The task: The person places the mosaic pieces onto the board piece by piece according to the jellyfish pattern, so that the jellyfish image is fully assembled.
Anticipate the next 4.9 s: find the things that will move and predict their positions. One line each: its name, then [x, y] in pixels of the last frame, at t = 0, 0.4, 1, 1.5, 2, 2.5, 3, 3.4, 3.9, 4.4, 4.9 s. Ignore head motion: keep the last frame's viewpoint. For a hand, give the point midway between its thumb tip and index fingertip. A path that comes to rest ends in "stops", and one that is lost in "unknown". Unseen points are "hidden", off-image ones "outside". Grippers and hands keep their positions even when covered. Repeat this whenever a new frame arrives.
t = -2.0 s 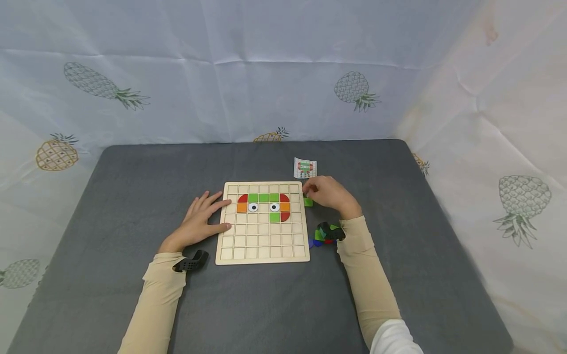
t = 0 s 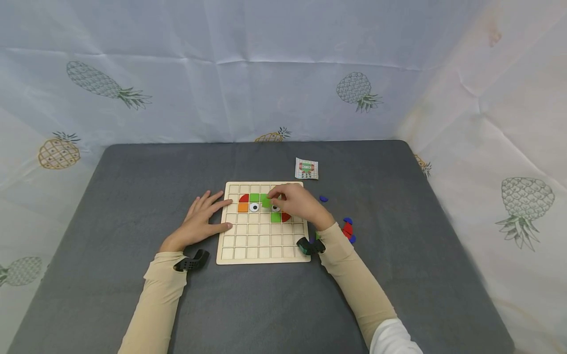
green square tile: [267, 203] [264, 216] stops
green square tile: hidden [336, 231] [336, 231] [336, 231] [336, 231] [336, 231] [336, 231] [335, 230] [331, 231] [318, 207] [288, 195]
right hand: [268, 201] [262, 213] [265, 217] [265, 207] [311, 202] [338, 216] [339, 228] [337, 232] [334, 230] [321, 205] [289, 192]

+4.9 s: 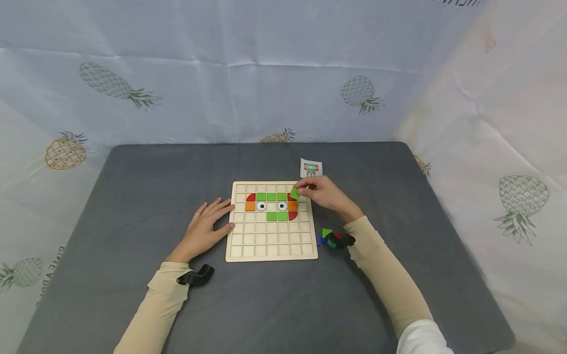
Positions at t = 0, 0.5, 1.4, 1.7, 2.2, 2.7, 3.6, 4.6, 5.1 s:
green square tile: [295, 194] [268, 202] [261, 216] stops
right hand: [296, 191] [267, 200] [259, 215] [259, 215] [259, 215] [263, 210] [318, 196] [340, 204] [349, 213]

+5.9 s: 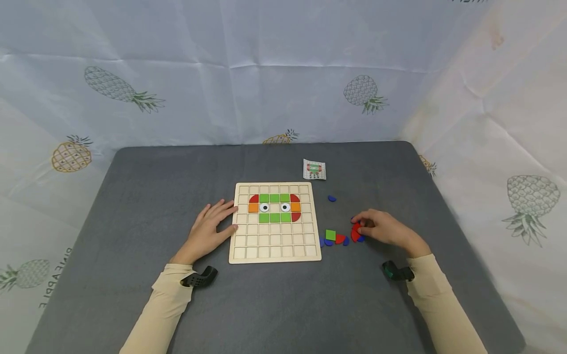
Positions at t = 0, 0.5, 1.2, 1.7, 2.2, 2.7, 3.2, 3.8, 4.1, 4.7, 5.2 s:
red quarter-circle tile: [356, 227] [359, 228] [339, 204] [312, 192] [283, 191] [265, 197] [255, 204] [253, 216] stops
right hand: [358, 229] [360, 232] [338, 208] [310, 197] [283, 192] [266, 198] [255, 208] [253, 216] [254, 217] [254, 216] [263, 204]

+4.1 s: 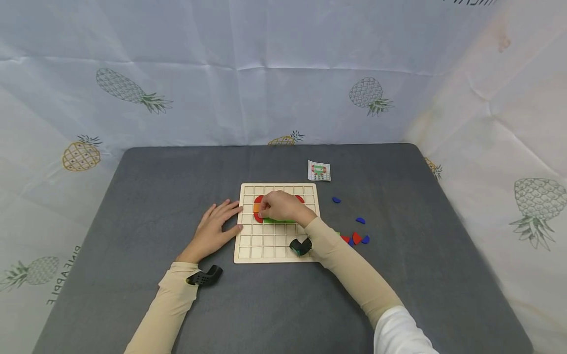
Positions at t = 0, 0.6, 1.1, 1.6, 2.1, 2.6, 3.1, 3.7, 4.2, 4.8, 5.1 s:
green square tile: [338, 234] [338, 234] [338, 234] [338, 234] [338, 234] [338, 234] [338, 234] [335, 235] [334, 235] [332, 225] [318, 214]
right hand: [258, 218] [259, 217] [268, 204] [304, 189] [328, 192] [339, 201] [337, 223] [335, 237] [334, 240] [333, 226] [319, 215]

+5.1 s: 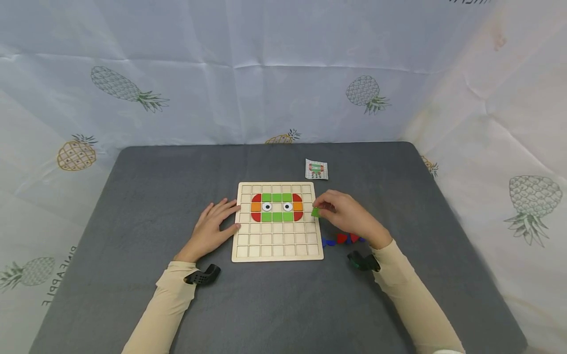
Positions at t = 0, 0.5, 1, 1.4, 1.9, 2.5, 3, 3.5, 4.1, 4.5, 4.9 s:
green square tile: [315, 212] [287, 213] [277, 222] [277, 227] stops
right hand: [317, 213] [286, 210] [275, 220] [274, 224] [274, 227] [277, 223] [307, 208] [339, 210] [352, 228] [354, 234] [355, 239]

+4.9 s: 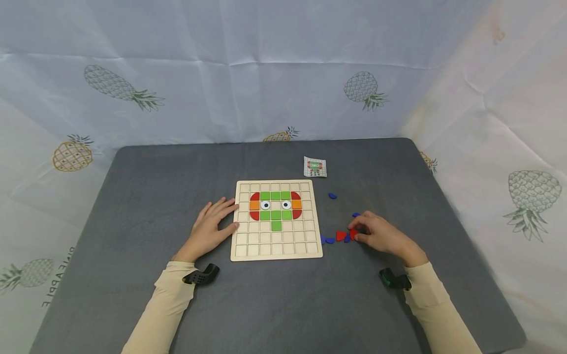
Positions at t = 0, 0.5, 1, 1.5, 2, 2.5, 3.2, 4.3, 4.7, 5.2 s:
red quarter-circle tile: [353, 234] [359, 224] [349, 211] [340, 202] [332, 195] [324, 195] [309, 203] [291, 215] [288, 225] [287, 226]
right hand: [354, 237] [355, 229] [347, 215] [339, 205] [330, 199] [321, 199] [305, 205] [287, 219] [285, 223] [282, 224]

